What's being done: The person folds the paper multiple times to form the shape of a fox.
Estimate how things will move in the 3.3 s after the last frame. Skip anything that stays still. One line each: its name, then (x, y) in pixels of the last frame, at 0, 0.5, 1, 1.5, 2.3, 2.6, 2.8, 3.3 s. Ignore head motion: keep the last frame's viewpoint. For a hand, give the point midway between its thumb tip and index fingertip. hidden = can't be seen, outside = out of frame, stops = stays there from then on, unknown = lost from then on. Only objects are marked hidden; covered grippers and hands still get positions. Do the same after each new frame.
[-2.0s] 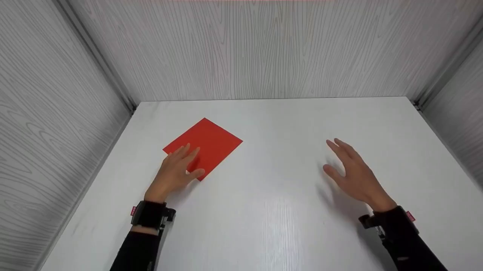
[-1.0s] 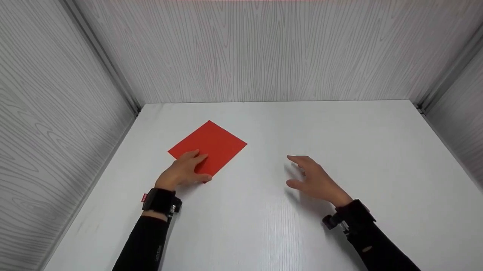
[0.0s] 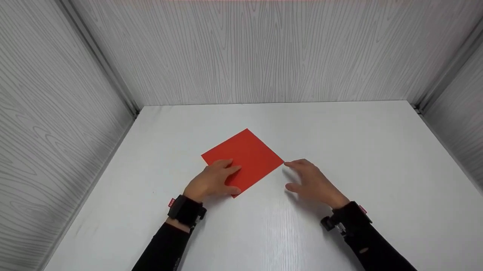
red origami paper: (243, 161) (262, 169) (272, 176) (276, 180) (276, 184) (273, 186) stops
left hand: (236, 174) (253, 184) (264, 192) (268, 197) (258, 167) (258, 153) (262, 150) (264, 147)
right hand: (283, 171) (285, 175) (290, 185) (294, 188) (291, 188) stops

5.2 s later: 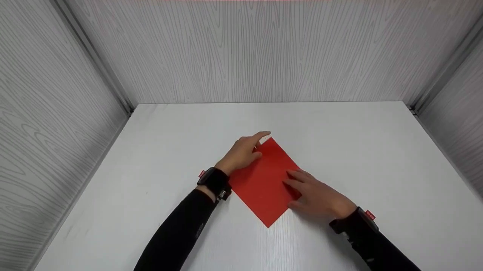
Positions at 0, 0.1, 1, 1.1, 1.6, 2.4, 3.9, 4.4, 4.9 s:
left hand: (263, 140) (263, 139) (261, 162) (261, 166) (261, 183) (261, 193) (262, 195) (264, 195) (260, 196)
right hand: (285, 188) (285, 186) (286, 171) (285, 172) (281, 181) (279, 193) (276, 197) (276, 197) (276, 186)

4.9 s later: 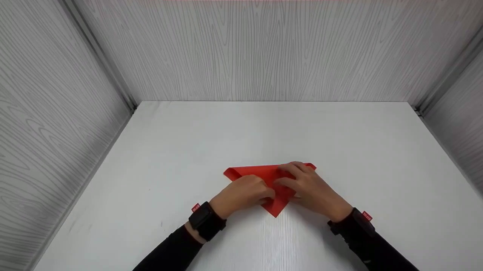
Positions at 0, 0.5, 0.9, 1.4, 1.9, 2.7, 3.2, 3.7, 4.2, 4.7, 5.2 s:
left hand: (262, 196) (270, 193) (265, 193) (268, 200) (266, 201) (267, 200) (265, 200) (270, 202) (266, 202) stops

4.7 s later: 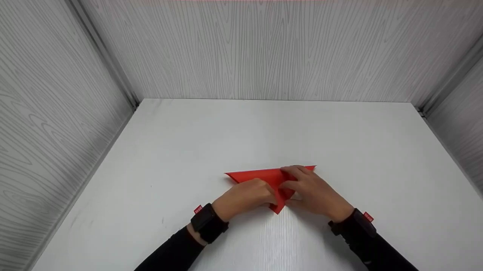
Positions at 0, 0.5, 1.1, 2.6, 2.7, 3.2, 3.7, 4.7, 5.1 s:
right hand: (279, 191) (278, 186) (275, 175) (275, 174) (276, 173) (281, 173) (294, 172) (318, 172) (321, 167)

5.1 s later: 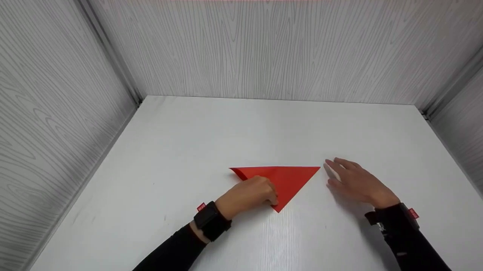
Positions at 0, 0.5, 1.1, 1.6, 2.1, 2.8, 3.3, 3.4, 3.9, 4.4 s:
left hand: (265, 198) (267, 200) (264, 198) (270, 196) (273, 167) (270, 172) (265, 172) (264, 172) (257, 172) (247, 171)
right hand: (324, 169) (289, 173) (287, 178) stops

